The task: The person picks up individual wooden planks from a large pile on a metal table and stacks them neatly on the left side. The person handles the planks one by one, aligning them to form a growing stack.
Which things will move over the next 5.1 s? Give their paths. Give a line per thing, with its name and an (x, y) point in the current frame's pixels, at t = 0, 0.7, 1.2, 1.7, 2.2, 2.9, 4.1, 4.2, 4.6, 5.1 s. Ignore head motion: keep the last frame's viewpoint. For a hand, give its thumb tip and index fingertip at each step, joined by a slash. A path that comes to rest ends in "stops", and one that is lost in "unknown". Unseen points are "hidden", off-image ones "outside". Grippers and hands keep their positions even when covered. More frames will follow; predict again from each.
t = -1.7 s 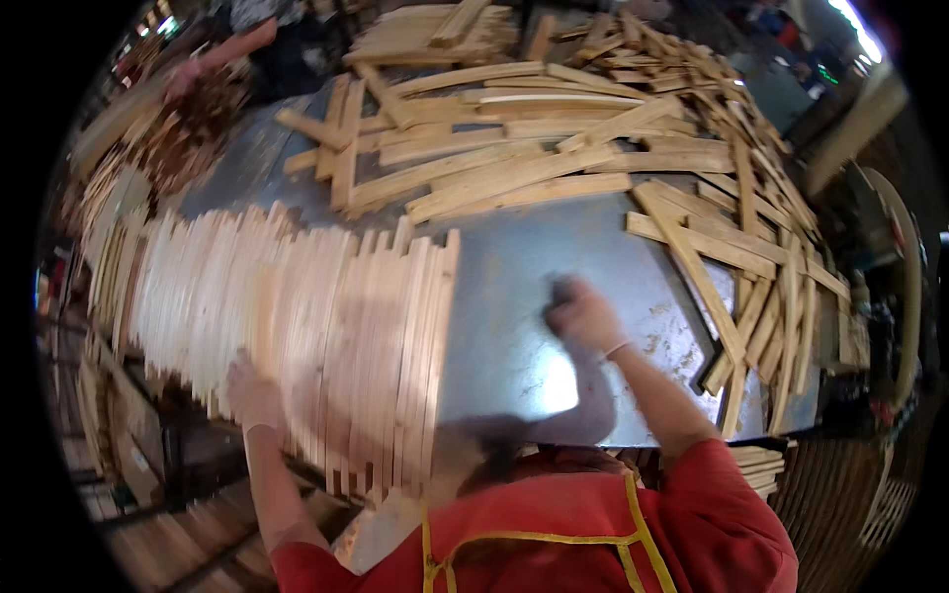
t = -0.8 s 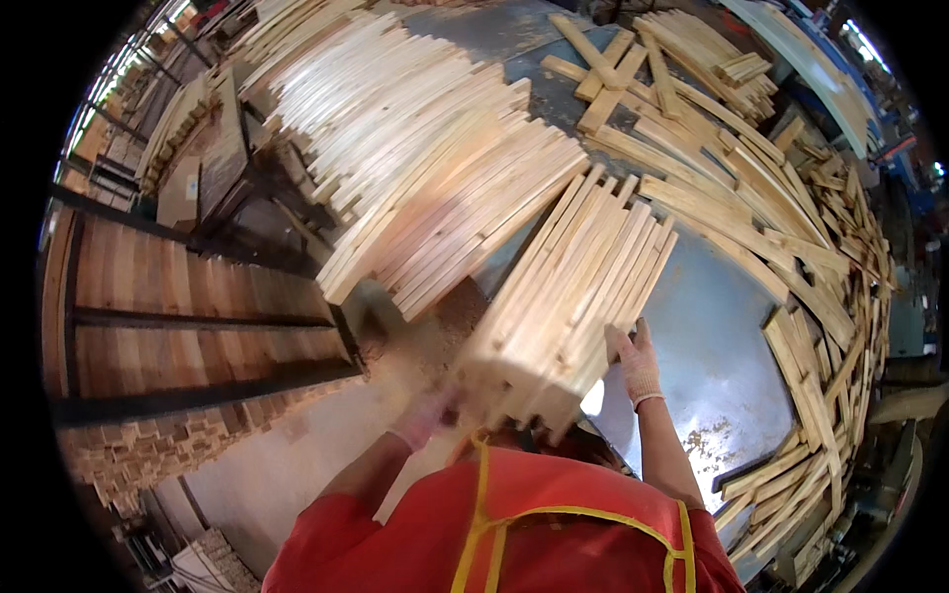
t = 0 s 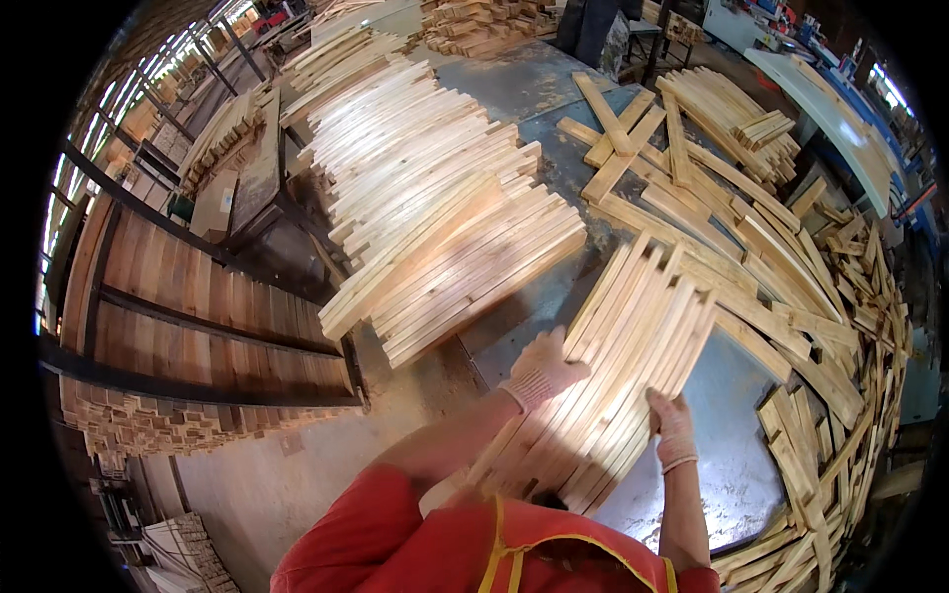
bundle of pale wooden planks: (601, 378) (562, 374) (540, 359) (534, 360) (529, 374) (529, 373) (539, 361) (534, 354) (539, 344) (516, 341)
pale wooden plank: hidden (742, 518) (742, 518) (659, 476) (499, 433) hidden hidden hidden hidden hidden
tan wooden plank: hidden (737, 327) (737, 327) (737, 327) (737, 327) (702, 351) (566, 425) hidden hidden hidden
tan wooden plank: hidden hidden hidden hidden hidden hidden (727, 324) (727, 324) (727, 324) (707, 329)
left hand: (586, 372)/(556, 334) (515, 333)/(536, 293) (442, 368)/(446, 341) (412, 382)/(421, 393) (393, 345)/(420, 364) (401, 349)/(391, 327) (382, 308)/(373, 261) (382, 308)/(376, 258) (537, 442)/(555, 413) (532, 426)/(549, 405)
right hand: (651, 393)/(659, 378) (623, 402)/(631, 385) (676, 443)/(701, 434) (661, 471)/(688, 459) (558, 428)/(567, 408) (686, 403)/(708, 387) (551, 411)/(605, 408) (533, 414)/(595, 407) (690, 352)/(713, 330) (715, 343)/(726, 310)

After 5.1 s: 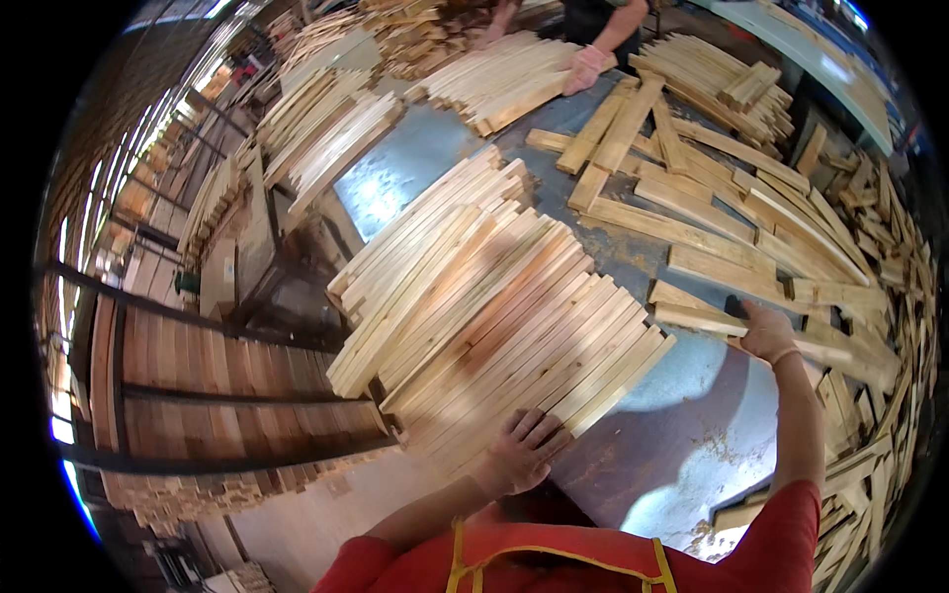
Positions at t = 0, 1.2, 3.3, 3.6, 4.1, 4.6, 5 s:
bundle of pale wooden planks: (526, 371) (526, 371) (568, 367) (542, 364) (445, 252) (425, 217) (411, 233)
tan wooden plank: (727, 325) (637, 414) hidden hidden hidden hidden hidden
long wooden plank: hidden hidden hidden hidden hidden (765, 487) (755, 460)
left hand: (552, 459)/(565, 438) (360, 337)/(364, 340) (490, 420)/(486, 389) (506, 394)/(488, 374) (415, 282)/(402, 267) (411, 258)/(400, 223) (542, 381)/(558, 337)
right hand: (737, 338)/(744, 299) (643, 437)/(672, 426) (575, 427)/(621, 412) (585, 415)/(593, 415) (475, 306)/(477, 296) (560, 286)/(578, 269) (742, 454)/(764, 455)

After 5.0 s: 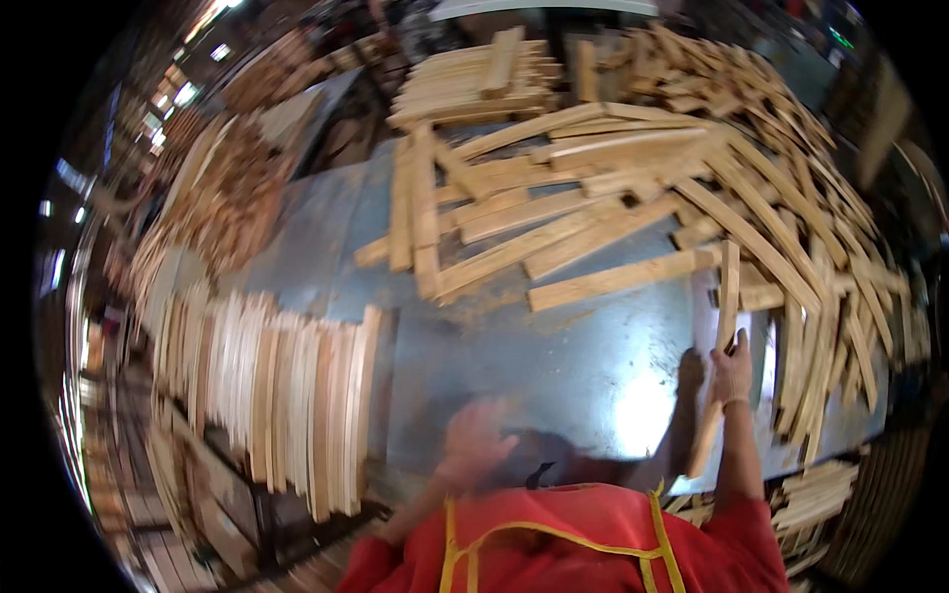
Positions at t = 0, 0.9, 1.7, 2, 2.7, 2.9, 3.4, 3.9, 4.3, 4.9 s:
long wooden plank: (724, 356) (346, 390) hidden hidden hidden hidden hidden hidden hidden hidden
wide wooden plank: (424, 185) (424, 185) (443, 306) (464, 397) (380, 409) hidden hidden hidden hidden hidden
yellowish wooden plank: hidden hidden hidden hidden (724, 264) (729, 264) (596, 348) (497, 388) (380, 419) hidden
pair of wooden planks: hidden hidden hidden hidden hidden (756, 205) (777, 217) (703, 260) (591, 258) (591, 258)
flat wooden plank: hidden hidden hidden hidden hidden hidden hidden hidden (722, 312) (697, 304)
left hand: (515, 441)/(498, 401) (423, 346)/(400, 316) (446, 355)/(451, 349) (448, 463)/(447, 440) (404, 432)/(380, 405) (492, 411)/(476, 369) (545, 413)/(528, 373) (491, 452)/(497, 443) (394, 462)/(368, 437) (531, 340)/(500, 304)
right hand: (714, 351)/(733, 333) (600, 365)/(617, 342) (589, 364)/(609, 343) (554, 373)/(570, 356) (628, 325)/(642, 289) (682, 278)/(680, 245) (768, 296)/(799, 283) (715, 367)/(737, 347) (649, 390)/(670, 367) (639, 301)/(657, 277)

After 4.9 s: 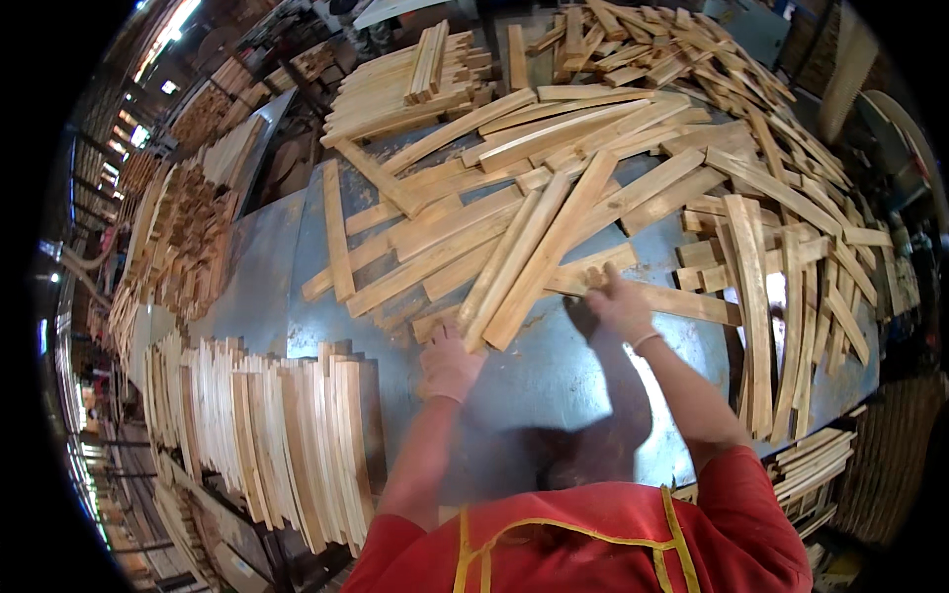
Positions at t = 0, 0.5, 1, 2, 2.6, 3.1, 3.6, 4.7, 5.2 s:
pair of wooden planks: (512, 255) (478, 357) (449, 424) (375, 440) hidden hidden hidden hidden hidden
golden wooden plank: (552, 248) (488, 385) (443, 467) hidden hidden hidden hidden hidden hidden
flat wooden plank: (526, 291) (526, 291) (526, 291) (524, 302) (425, 411) (373, 425) hidden hidden hidden
pair of pale planks: (752, 304) (752, 304) (752, 304) (684, 356) (477, 408) (390, 429) hidden hidden hidden
flat wooden plank: (652, 296) (628, 323) (628, 323) (628, 323) (628, 323) (628, 323) (628, 379) (411, 476) hidden
long wooden plank: hidden hidden hidden (748, 415) (748, 415) (748, 415) (703, 393) (412, 442) hidden
long wooden plank: hidden hidden hidden hidden hidden hidden (704, 284) (663, 285) (616, 303)
left hand: (484, 353)/(447, 320) (507, 433)/(482, 422) (465, 450)/(432, 418) (487, 380)/(463, 348) (429, 486)/(422, 469) (413, 459)/(383, 433) (559, 384)/(548, 342) (473, 450)/(439, 423) (597, 404)/(561, 358)
right hand: (590, 299)/(608, 269) (535, 387)/(540, 366) (491, 470)/(489, 449) (686, 400)/(674, 365) (471, 467)/(483, 422) (634, 420)/(648, 390) (699, 431)/(705, 414) (643, 345)/(645, 328) (718, 307)/(736, 268)

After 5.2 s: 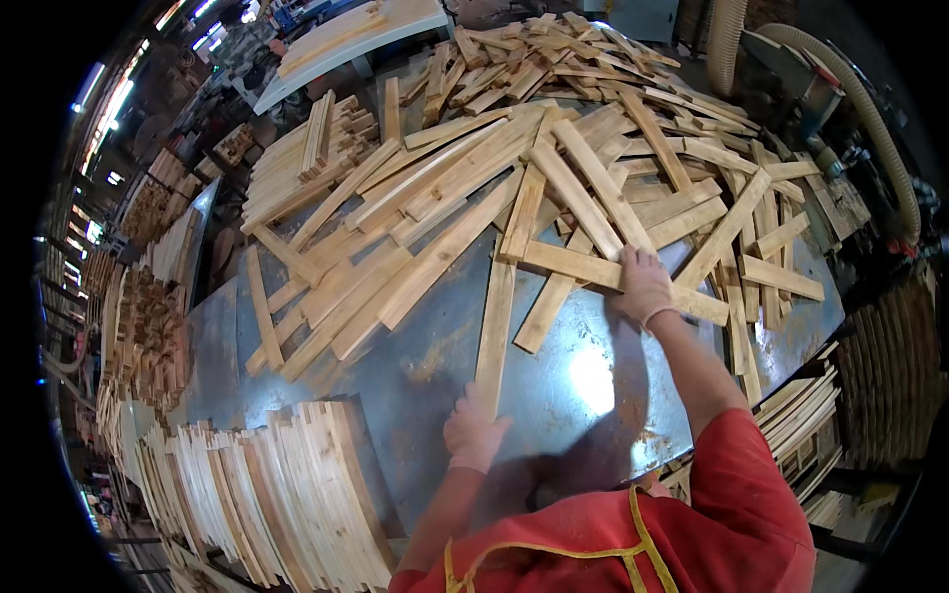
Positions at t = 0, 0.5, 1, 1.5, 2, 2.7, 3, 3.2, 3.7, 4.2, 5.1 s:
long wooden plank: (495, 326) (444, 399) (410, 444) (403, 398) (351, 463) hidden hidden hidden hidden hidden hidden
tan wooden plank: (620, 277) (614, 306) (428, 411) (432, 405) (366, 472) hidden hidden hidden hidden hidden hidden
pale wooden plank: (578, 200) (607, 221) (440, 423) (432, 408) (375, 470) hidden hidden hidden hidden hidden hidden
pair of wooden planks: hidden hidden hidden (535, 209) (557, 205) (520, 393) (502, 427) (462, 432) (412, 426) (363, 447) hidden
long wooden plank: hidden hidden hidden hidden hidden (598, 249) (599, 233) (560, 316) (426, 418) (378, 445) hidden
pale wooden plank: hidden hidden hidden hidden hidden hidden hidden hidden (545, 186) (561, 184) (776, 380)
left hand: (508, 424)/(465, 389) (464, 486)/(457, 464) (440, 502)/(437, 475) (445, 446)/(407, 428) (391, 521)/(354, 505) (475, 501)/(433, 465) (482, 510)/(459, 473) (473, 515)/(458, 479) (434, 471)/(403, 450) (399, 499)/(361, 484) (522, 421)/(510, 378)
right hand: (609, 301)/(618, 256) (607, 312)/(626, 273) (457, 459)/(464, 405) (429, 428)/(450, 422) (513, 249)/(528, 214) (491, 447)/(485, 445) (595, 314)/(616, 284) (553, 398)/(574, 358) (502, 342)/(494, 328) (534, 234)/(519, 217) (761, 392)/(775, 370)

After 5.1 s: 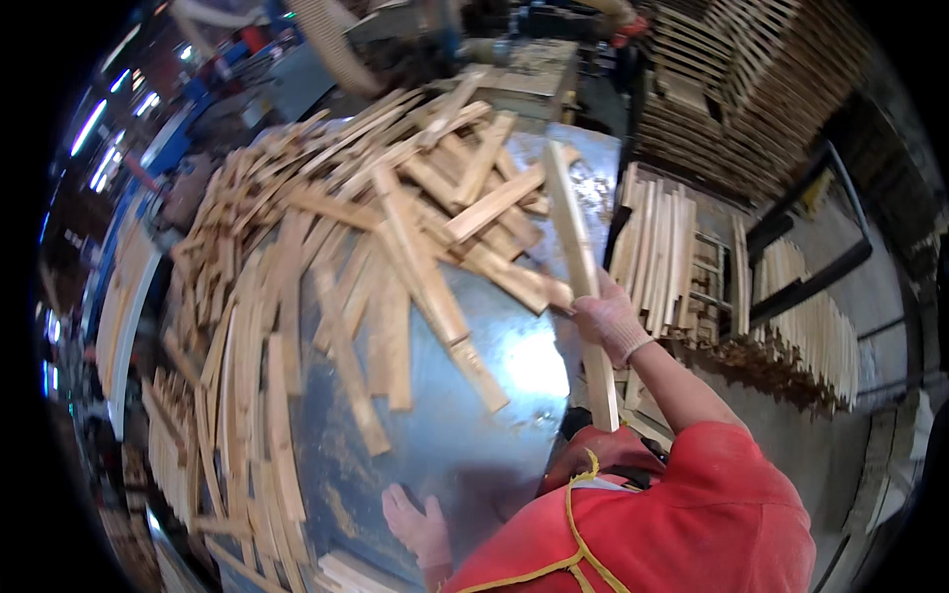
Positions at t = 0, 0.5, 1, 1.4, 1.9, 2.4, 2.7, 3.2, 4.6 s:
pale wooden plank: (583, 282) (696, 271) (679, 240) hidden hidden hidden hidden hidden hidden
pair of long planks: (430, 289) (425, 275) (424, 277) (432, 366) (413, 547) (405, 557) (409, 570) outside outside
long wooden plank: hidden hidden hidden hidden (347, 367) (347, 367) (359, 350) (314, 439) (425, 570)
left hand: (432, 502)/(391, 485) (454, 357)/(410, 329) (454, 357)/(408, 342) (494, 423)/(469, 413) (472, 539)/(436, 545) (473, 535)/(427, 551) (471, 565)/(439, 574) outside outside
right hand: (579, 304)/(580, 269) (695, 272)/(699, 262) (661, 243)/(671, 236) (503, 386)/(493, 376) (462, 552)/(441, 528) (392, 442)/(365, 436) (371, 324)/(341, 331) (337, 450)/(318, 422) (423, 576)/(405, 561)

